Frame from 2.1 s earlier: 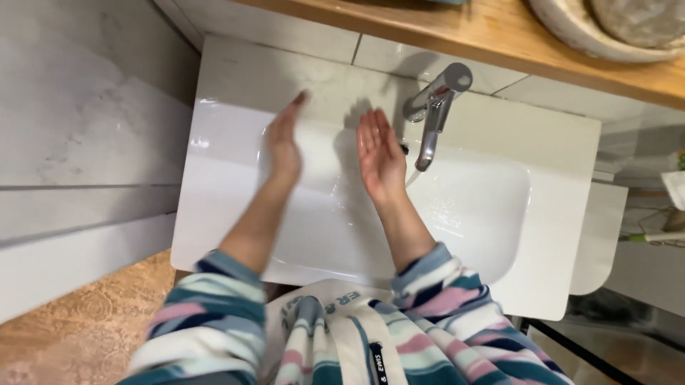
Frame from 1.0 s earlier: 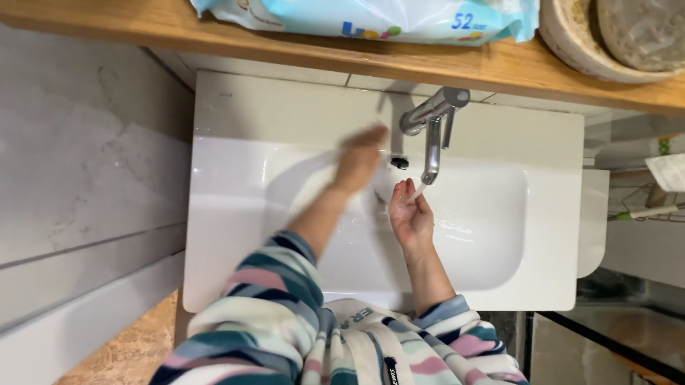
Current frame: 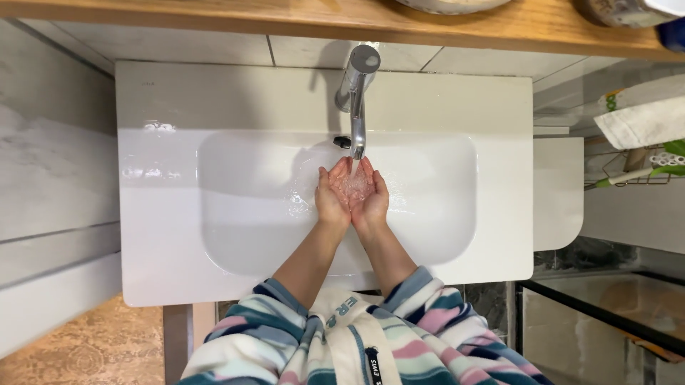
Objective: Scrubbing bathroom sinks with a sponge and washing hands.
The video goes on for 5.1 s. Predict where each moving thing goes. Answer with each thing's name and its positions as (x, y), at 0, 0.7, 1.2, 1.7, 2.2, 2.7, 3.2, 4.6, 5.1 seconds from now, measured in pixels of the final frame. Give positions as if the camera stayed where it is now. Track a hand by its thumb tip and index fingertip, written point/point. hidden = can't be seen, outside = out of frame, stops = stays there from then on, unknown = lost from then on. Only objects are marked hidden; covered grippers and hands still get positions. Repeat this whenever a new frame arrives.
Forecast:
left hand: (320, 170)/(345, 160) (326, 159)/(352, 147) (339, 162)/(360, 154) (438, 85)/(423, 52) (317, 232)/(323, 211) (322, 227)/(329, 206) (354, 165)/(367, 180) (337, 194)/(346, 194) (333, 173)/(348, 177)
right hand: (377, 173)/(363, 158) (385, 160)/(370, 145) (391, 166)/(378, 149) (466, 51)/(450, 47) (418, 251)/(421, 230) (464, 208)/(533, 212) (494, 92)/(526, 84) (385, 163)/(349, 171) (434, 240)/(437, 217)

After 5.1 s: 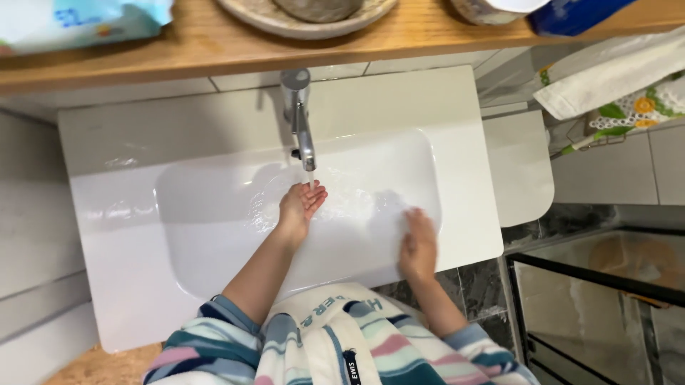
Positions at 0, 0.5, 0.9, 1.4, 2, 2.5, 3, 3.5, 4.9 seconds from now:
left hand: (299, 185)/(316, 185) (307, 169)/(331, 171) (304, 167)/(319, 165) (294, 182)/(316, 177) (285, 206)/(298, 200) (298, 181)/(314, 174) (277, 172)/(305, 155) (281, 172)/(304, 157) (286, 182)/(305, 170)
right hand: (408, 234)/(406, 211) (431, 146)/(480, 133) (418, 76)/(437, 61) (318, 124)/(309, 109) (297, 160)/(273, 171) (333, 174)/(318, 173) (342, 162)/(323, 151) (339, 163)/(323, 153) (309, 177)/(311, 185)

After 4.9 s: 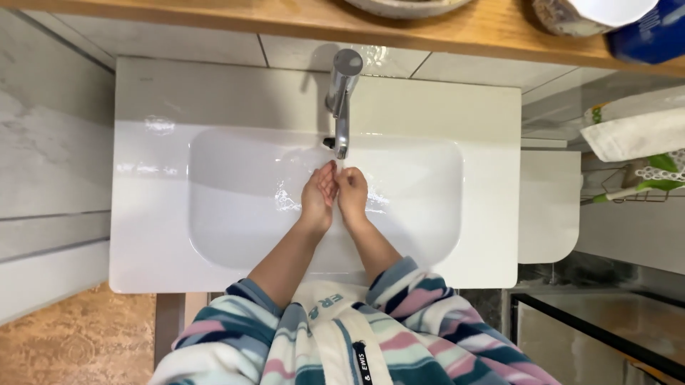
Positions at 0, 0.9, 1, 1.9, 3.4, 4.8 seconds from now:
left hand: (315, 170)/(335, 162) (307, 169)/(336, 153) (310, 168)/(336, 151) (306, 95)/(335, 75) (311, 162)/(339, 147) (300, 120)/(326, 95)
right hand: (338, 169)/(338, 178) (370, 163)/(350, 151) (369, 162)/(350, 149) (377, 94)/(355, 73) (376, 162)/(354, 145) (374, 114)/(349, 93)

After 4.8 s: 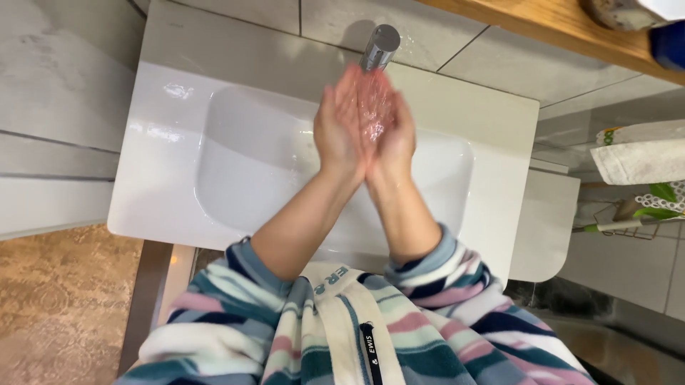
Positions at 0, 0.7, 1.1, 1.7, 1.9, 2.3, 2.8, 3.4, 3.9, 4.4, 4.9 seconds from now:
small black and chrome overflow cap: (348, 123) (348, 123) (348, 123) (347, 127) (354, 155) (340, 160) (343, 168) (353, 127) (346, 121) stops
left hand: (325, 87)/(353, 67) (200, 180)/(181, 146) (179, 98)/(161, 66) (329, 129)/(344, 112) (353, 150)/(362, 149) (331, 170)/(335, 154) (341, 159)/(344, 164) (347, 170)/(353, 172) (294, 192)/(287, 162) (162, 181)/(126, 157) (257, 119)/(251, 84)
right hand: (398, 94)/(377, 69) (462, 218)/(479, 200) (491, 140)/(510, 125) (362, 160)/(350, 155) (361, 159)/(349, 152) (339, 170)/(339, 146) (340, 176)/(349, 163) (350, 133)/(359, 127) (360, 129)/(355, 142) (352, 146)/(352, 149) (361, 152)/(361, 152)

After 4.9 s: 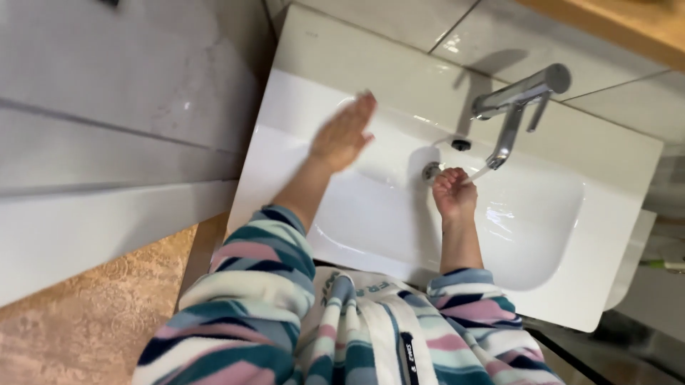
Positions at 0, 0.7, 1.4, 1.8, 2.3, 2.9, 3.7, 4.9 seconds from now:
left hand: (372, 135)/(372, 99) (486, 162)/(502, 182) (280, 206)/(264, 170) (283, 160)/(276, 124) (391, 153)/(410, 121) (428, 145)/(448, 118) (395, 126)/(414, 89) (389, 140)/(414, 116)
right hand: (458, 174)/(460, 174) (519, 230)/(498, 215) (445, 145)/(434, 135) (460, 156)/(447, 150) (466, 164)/(448, 148) (454, 176)/(448, 168) (448, 178)/(446, 165) (571, 109)/(602, 75)

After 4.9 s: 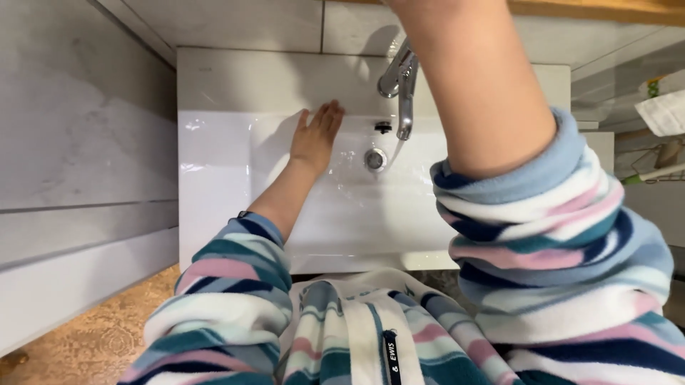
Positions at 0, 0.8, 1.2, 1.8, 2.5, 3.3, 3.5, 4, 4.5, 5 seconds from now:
blue and yellow sponge: hidden (376, 105) (371, 112) (374, 114) (353, 153) (346, 145) (343, 146) (374, 128) hidden hidden
left hand: (325, 137)/(340, 108) (311, 142)/(335, 109) (311, 145)/(330, 110) (312, 145)/(331, 108) (317, 134)/(337, 105) (322, 143)/(341, 106) (325, 140)/(341, 107) (325, 139)/(343, 107) (324, 144)/(340, 108) (366, 157)/(376, 154)
right hand: (367, 60)/(380, 23) (365, 116)/(369, 96) (360, 107)/(364, 105) (363, 111)/(364, 108) (339, 147)/(347, 152) (354, 133)/(351, 134) (351, 135)/(349, 137) (370, 144)/(389, 131) unknown

